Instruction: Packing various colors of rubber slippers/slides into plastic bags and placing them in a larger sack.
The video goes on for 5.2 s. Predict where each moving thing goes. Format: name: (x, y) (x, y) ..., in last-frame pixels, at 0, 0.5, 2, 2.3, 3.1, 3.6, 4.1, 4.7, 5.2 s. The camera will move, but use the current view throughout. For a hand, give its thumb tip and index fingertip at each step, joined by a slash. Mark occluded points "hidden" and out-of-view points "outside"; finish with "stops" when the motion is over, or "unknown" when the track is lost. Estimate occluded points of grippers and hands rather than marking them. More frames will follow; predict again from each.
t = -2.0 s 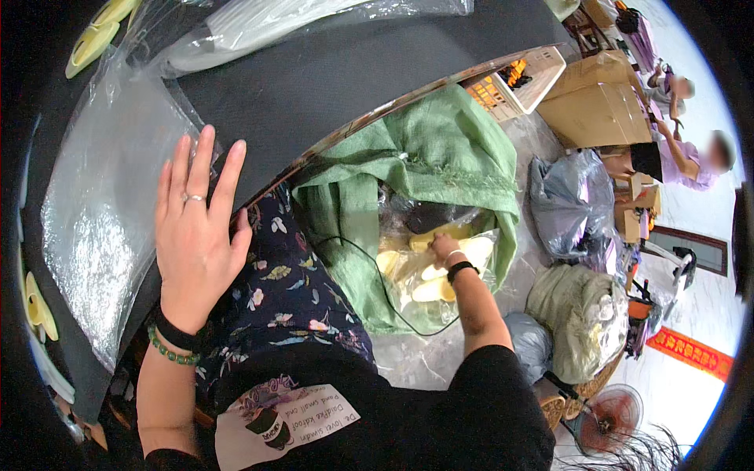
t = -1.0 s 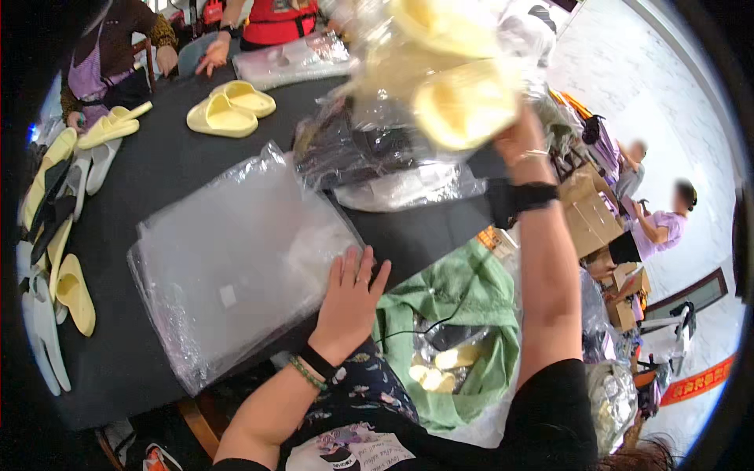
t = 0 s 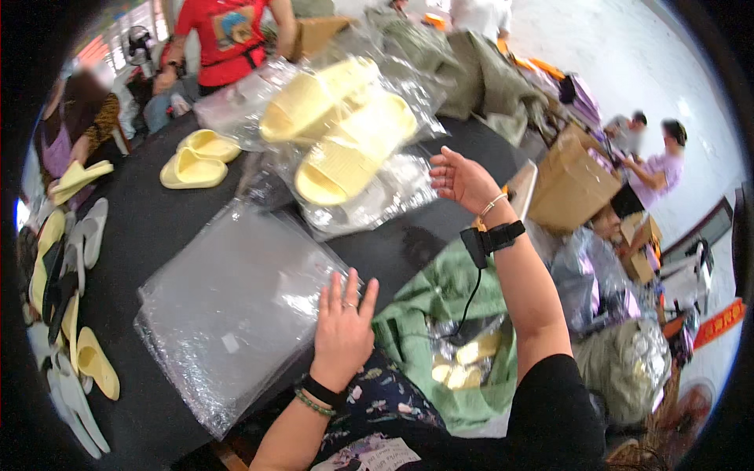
pair of yellow slippers: hidden hidden hidden (460, 384) (554, 133) (391, 55) (403, 80) (337, 52) (184, 295)
right hand: (446, 149)/(432, 162) (467, 337)/(465, 341) (448, 396)/(439, 389) (486, 384)/(489, 371) (625, 193)/(619, 177) (436, 58)/(438, 66) (454, 78)/(455, 86) (428, 3)/(384, 11) (234, 306)/(225, 314)

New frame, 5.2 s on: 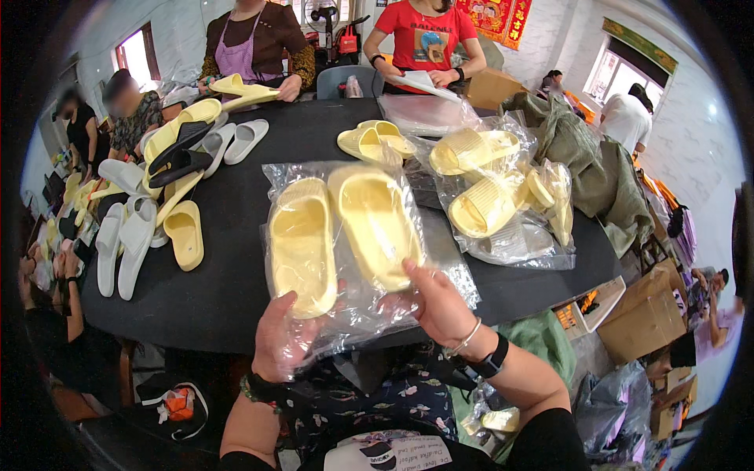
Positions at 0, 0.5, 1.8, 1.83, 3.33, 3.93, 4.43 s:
pair of yellow slippers: (339, 235) (358, 264) (330, 264) (334, 265) (363, 265) (357, 268) (359, 270)
stack of clear plastic bags: (430, 271) (430, 271) (384, 283) (387, 283) (345, 285) stops
left hand: (291, 294)/(315, 269) (264, 247)/(269, 245) (212, 234)/(212, 229) (216, 237)/(216, 233) (255, 198)/(242, 164) (397, 352)/(417, 328) (406, 356)/(419, 321)
right hand: (410, 262)/(387, 265) (409, 363)/(412, 362) (431, 323)/(439, 287) (435, 324)/(441, 290) (425, 354)/(411, 339) (435, 248)/(432, 235) (430, 244)/(431, 244)

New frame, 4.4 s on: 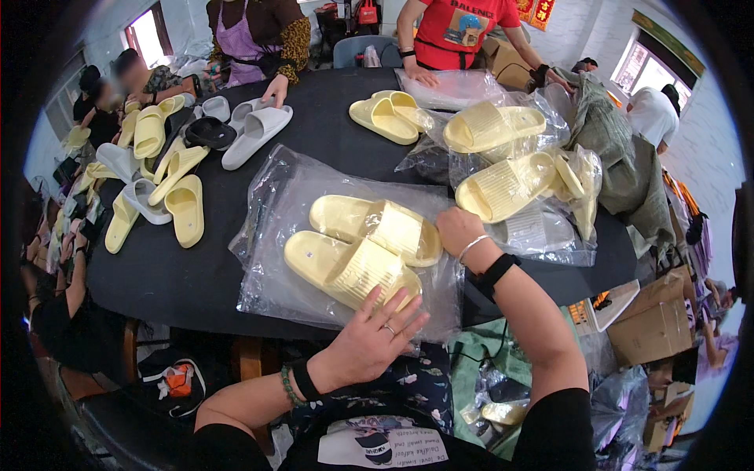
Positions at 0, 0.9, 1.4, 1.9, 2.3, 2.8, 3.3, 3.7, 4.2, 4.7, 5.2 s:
pair of yellow slippers: (365, 251) (366, 252) (367, 255) (365, 256) (376, 238) (375, 241) (375, 241) (375, 241) (379, 241) (230, 230) (262, 147)
left hand: (406, 350)/(423, 315) (384, 355)/(395, 342) (381, 361)/(396, 352) (379, 362)/(396, 349) (423, 342)/(437, 327) (352, 321)/(358, 300) (290, 256)/(292, 221) (343, 259)/(361, 222) (371, 242)/(379, 230) (220, 228)/(215, 221) (233, 161)/(229, 150)
right hand: (444, 227)/(445, 227) (449, 217)/(452, 220) (451, 219)/(451, 215) (453, 226)/(453, 225) (444, 175)/(445, 177) (444, 227)/(440, 182) (451, 309)/(449, 227) (447, 313)/(448, 232) unknown

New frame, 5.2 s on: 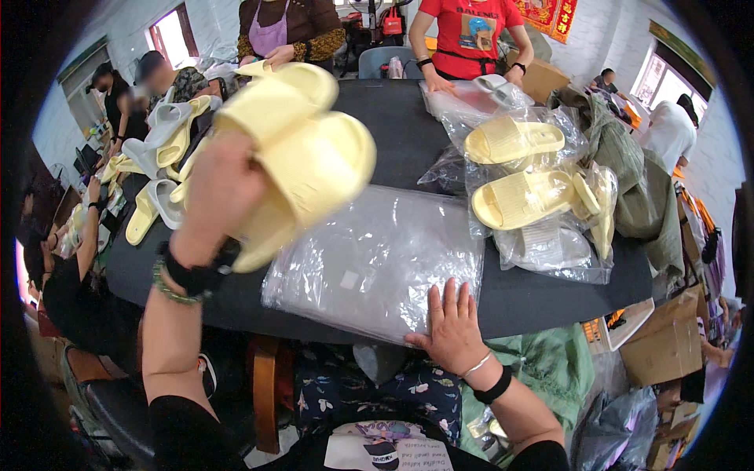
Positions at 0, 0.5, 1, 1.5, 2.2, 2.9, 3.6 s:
pair of yellow slippers: (289, 153) (375, 246) (307, 223) (306, 245) (157, 222) stops
stack of clear plastic bags: (377, 265) (377, 265) (377, 265) (377, 265) (377, 265) (354, 257) (368, 252)
left hand: (260, 165)/(256, 154) (371, 239)/(364, 237) (298, 215)/(291, 214) (286, 240)/(285, 237) (261, 236)/(252, 243) (306, 252)/(291, 245) (307, 257)/(289, 242)
right hand: (409, 338)/(438, 288) (400, 336)/(438, 290) (398, 336)/(432, 290) (408, 335)/(441, 291) (411, 347)/(436, 287) (461, 343)/(439, 308) (454, 330)/(436, 306)

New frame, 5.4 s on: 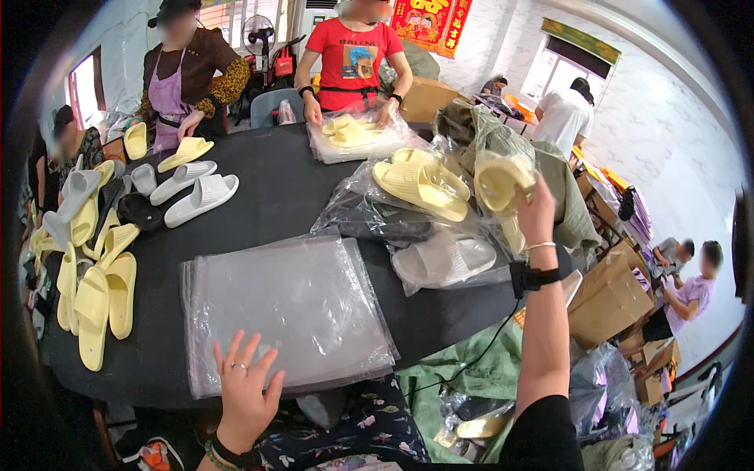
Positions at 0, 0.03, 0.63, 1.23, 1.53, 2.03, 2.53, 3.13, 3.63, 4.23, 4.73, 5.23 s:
pair of yellow slippers: (504, 191) (510, 186) (295, 232) (273, 299) (274, 298) (274, 298) (256, 299) (250, 303) (250, 303) (253, 305) (262, 309) (262, 309)
left hand: (278, 376)/(271, 356) (278, 376)/(272, 355) (293, 328)/(237, 253) (224, 335)/(181, 314) (212, 278)/(187, 252) (196, 269)/(192, 259) (193, 337)/(173, 312) (308, 353)/(318, 322) (310, 352)/(316, 325) (325, 361)/(333, 339) (356, 377)/(360, 358) (197, 320)/(194, 309)
right hand: (519, 190)/(528, 175) (520, 184)/(530, 169) (307, 195)/(309, 125) (357, 281)/(375, 271) (365, 279)/(382, 250) (364, 253)/(364, 252) (328, 229)/(330, 221) (351, 319)/(351, 290) (361, 324)/(362, 303) (333, 235)/(337, 228) (344, 238)/(340, 218) (372, 339)/(353, 265)

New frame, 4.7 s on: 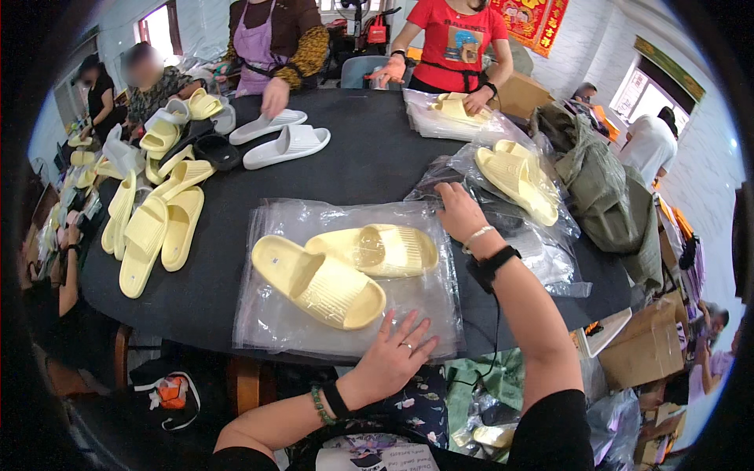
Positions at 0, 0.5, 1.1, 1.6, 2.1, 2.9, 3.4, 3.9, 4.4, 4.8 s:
pair of yellow slippers: (344, 267) (344, 267) (350, 269) (370, 272) (369, 282) (271, 254) (196, 202) (377, 261) (385, 273) (363, 262)
left hand: (420, 358)/(430, 340) (269, 266)/(268, 254) (300, 288)/(309, 266) (324, 308)/(339, 253) (343, 298)/(365, 270) (266, 262)/(279, 247) (182, 205)/(183, 193) (382, 260)/(376, 249) (382, 273)/(387, 260) (370, 255)/(363, 249)
right hand: (439, 215)/(439, 193) (442, 323)/(441, 244) (437, 324)/(439, 243) (434, 325)/(434, 246) (434, 322)/(433, 245) (435, 325)/(433, 247) (425, 329)/(429, 263) (387, 366)/(406, 314) (401, 358)/(409, 315) (409, 361)/(411, 312)

